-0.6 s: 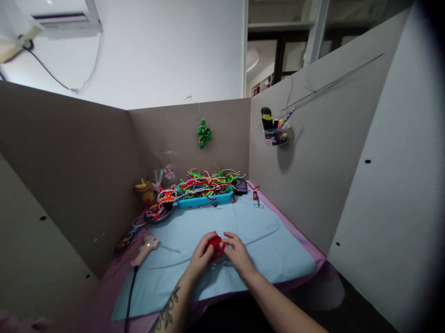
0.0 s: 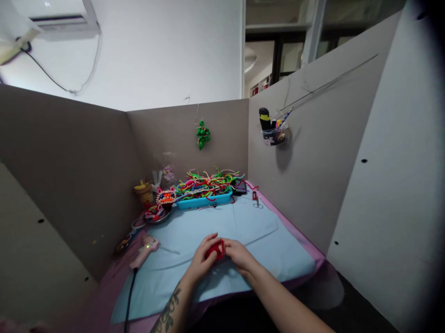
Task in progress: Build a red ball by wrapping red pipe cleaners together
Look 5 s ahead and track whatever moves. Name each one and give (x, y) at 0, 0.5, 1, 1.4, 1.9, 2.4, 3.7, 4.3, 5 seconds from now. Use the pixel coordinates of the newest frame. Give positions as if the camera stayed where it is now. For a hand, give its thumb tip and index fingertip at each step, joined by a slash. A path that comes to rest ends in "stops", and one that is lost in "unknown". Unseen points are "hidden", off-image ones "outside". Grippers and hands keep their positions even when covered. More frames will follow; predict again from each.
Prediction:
red pipe cleaner ball: (216, 250) (212, 248) (215, 249) (211, 245) (210, 242) (211, 243) (218, 233) (212, 235) (217, 238)
left hand: (217, 252)/(221, 240) (214, 247)/(218, 239) (218, 251)/(223, 245) (213, 246)/(213, 233) (212, 246)/(211, 231) (213, 246)/(214, 234) (207, 241)/(204, 226) (208, 240)/(200, 225) (219, 248)/(207, 225)
right hand: (218, 250)/(216, 252) (221, 241)/(216, 246) (228, 230)/(232, 237) (221, 245)/(220, 241) (217, 244)/(217, 248) (218, 241)/(216, 247) (225, 234)/(222, 233) (221, 240)/(218, 235) (220, 236)/(216, 234)

